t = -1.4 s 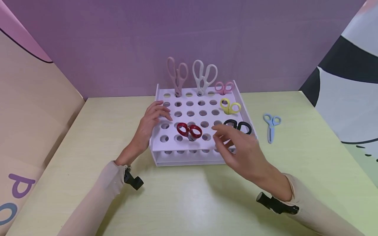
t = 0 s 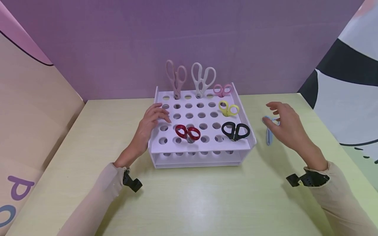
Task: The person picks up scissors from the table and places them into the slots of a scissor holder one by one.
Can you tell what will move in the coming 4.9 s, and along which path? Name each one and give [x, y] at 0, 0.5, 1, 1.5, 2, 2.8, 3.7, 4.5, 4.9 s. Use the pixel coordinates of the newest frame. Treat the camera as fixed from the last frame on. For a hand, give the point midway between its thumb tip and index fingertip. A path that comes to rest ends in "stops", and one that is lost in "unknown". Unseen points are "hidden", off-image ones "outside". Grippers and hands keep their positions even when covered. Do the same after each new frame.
light blue scissors: [269, 130] [269, 127] [266, 127] [264, 129] [264, 131] [269, 138] [272, 133] [273, 120] [276, 113]
right hand: [269, 113] [271, 119] [272, 120] [270, 125] [270, 128] [271, 130] [276, 136] [280, 117] [285, 112]

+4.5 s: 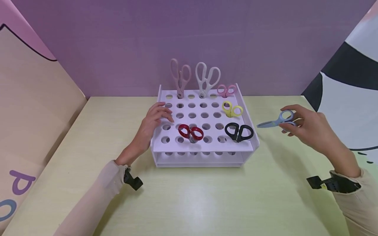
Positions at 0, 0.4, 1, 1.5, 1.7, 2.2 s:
light blue scissors: [278, 122] [281, 115] [284, 108] [271, 100] [259, 98] [227, 98]
right hand: [284, 120] [289, 115] [293, 108] [278, 99] [268, 98] [234, 96]

